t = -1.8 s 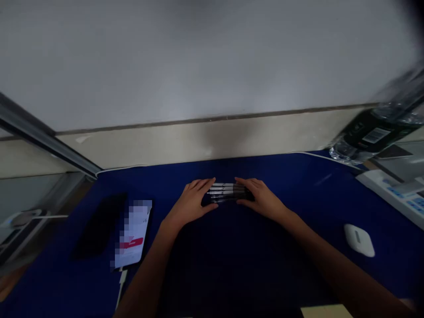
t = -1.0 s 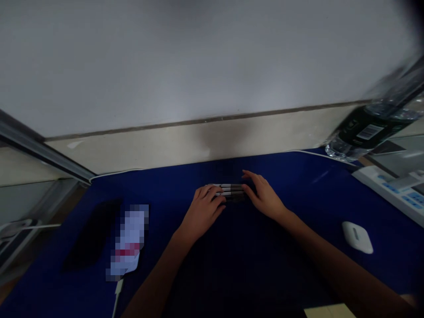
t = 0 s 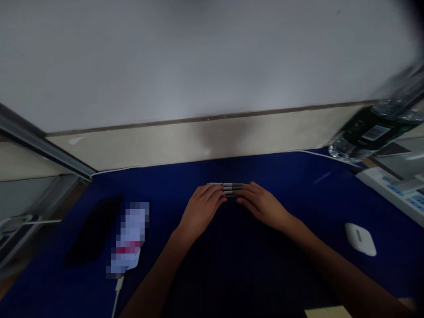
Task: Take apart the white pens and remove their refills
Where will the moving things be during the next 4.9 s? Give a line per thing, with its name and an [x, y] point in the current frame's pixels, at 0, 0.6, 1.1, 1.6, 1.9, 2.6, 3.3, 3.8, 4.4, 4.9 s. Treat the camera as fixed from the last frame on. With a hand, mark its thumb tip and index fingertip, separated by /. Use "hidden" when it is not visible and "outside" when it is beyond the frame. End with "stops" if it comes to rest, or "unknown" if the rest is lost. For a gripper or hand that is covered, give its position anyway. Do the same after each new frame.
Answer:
left hand: [226, 199]/[226, 195] [229, 204]/[229, 199] [227, 203]/[228, 198] [228, 203]/[229, 198] [230, 204]/[231, 199] [232, 204]/[230, 199] [227, 201]/[224, 199] [216, 194]/[213, 198] [212, 193]/[210, 197] [213, 193]/[210, 196]
right hand: [238, 201]/[233, 198] [238, 203]/[234, 202] [237, 202]/[234, 199] [237, 204]/[235, 196] [237, 200]/[240, 205] [240, 196]/[239, 201] [242, 195]/[241, 194] [258, 178]/[257, 178] [254, 184]/[252, 182] [251, 185]/[249, 181]

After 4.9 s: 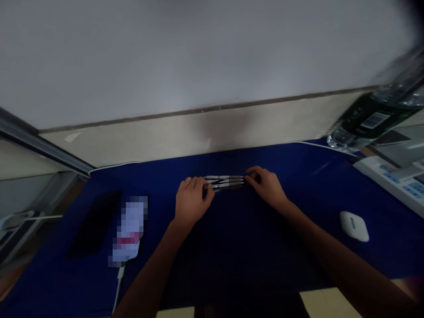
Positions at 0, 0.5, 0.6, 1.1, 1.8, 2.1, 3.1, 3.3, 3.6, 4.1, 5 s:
right hand: [248, 177]/[246, 173] [248, 177]/[244, 175] [248, 177]/[244, 175] [248, 177]/[244, 174] [253, 170]/[251, 166] [254, 169]/[251, 167] [242, 179]/[245, 189] [242, 180]/[246, 193] [240, 184]/[239, 186] [240, 184]/[239, 186] [242, 180]/[243, 192]

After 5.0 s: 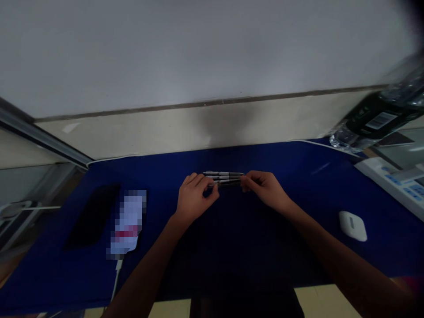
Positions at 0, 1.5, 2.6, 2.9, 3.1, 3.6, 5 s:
right hand: [242, 177]/[243, 189] [241, 178]/[242, 190] [240, 183]/[239, 184] [241, 182]/[237, 180] [242, 178]/[241, 187] [241, 179]/[240, 184] [241, 181]/[241, 188]

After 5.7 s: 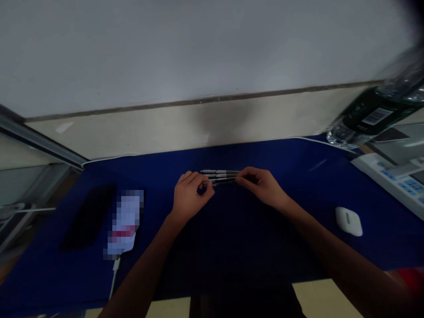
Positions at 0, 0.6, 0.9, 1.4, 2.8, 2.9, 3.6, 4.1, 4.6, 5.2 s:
left hand: [209, 182]/[208, 185] [210, 182]/[208, 186] [210, 182]/[209, 186] [210, 183]/[209, 186] [217, 184]/[217, 180] [217, 184]/[217, 180] [216, 183]/[215, 179] [218, 185]/[218, 180] [226, 191]/[223, 187] [222, 189]/[221, 184]
right hand: [237, 179]/[237, 182] [237, 181]/[236, 179] [236, 180]/[237, 185] [237, 182]/[237, 185] [258, 174]/[260, 171] [260, 174]/[259, 169] [246, 177]/[240, 174] [242, 180]/[236, 176] [233, 190]/[227, 186] [233, 185]/[234, 189]

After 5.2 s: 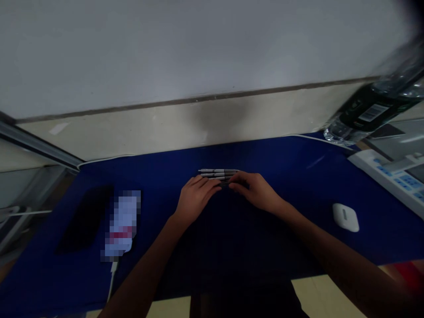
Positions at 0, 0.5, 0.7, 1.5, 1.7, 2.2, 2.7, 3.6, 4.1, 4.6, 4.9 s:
right hand: [231, 184]/[231, 188] [232, 181]/[235, 194] [229, 188]/[230, 182] [231, 181]/[236, 194] [231, 182]/[237, 195] [229, 186]/[233, 187] [231, 182]/[235, 194] [230, 186]/[232, 191] [230, 185]/[232, 191] [229, 187]/[231, 188] [229, 187]/[233, 191]

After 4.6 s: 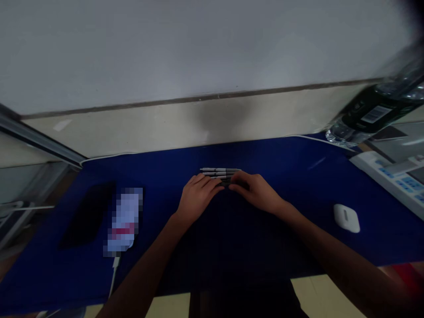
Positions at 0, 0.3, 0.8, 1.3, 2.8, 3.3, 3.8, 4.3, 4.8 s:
dark pen: [226, 183] [225, 183] [225, 181] [224, 178] [224, 187] [264, 164] [263, 168] [264, 171] [263, 175]
left hand: [224, 187]/[221, 183] [224, 187]/[221, 185] [224, 186]/[222, 183] [217, 180]/[217, 170] [230, 192]/[228, 184] [230, 196]/[228, 197] stops
right hand: [230, 186]/[232, 187] [230, 186]/[235, 190] [231, 185]/[234, 187] [238, 176]/[236, 173] [231, 189]/[231, 191] [274, 147]/[260, 163] [271, 147]/[265, 161] [282, 146]/[277, 169] [281, 150]/[279, 171]

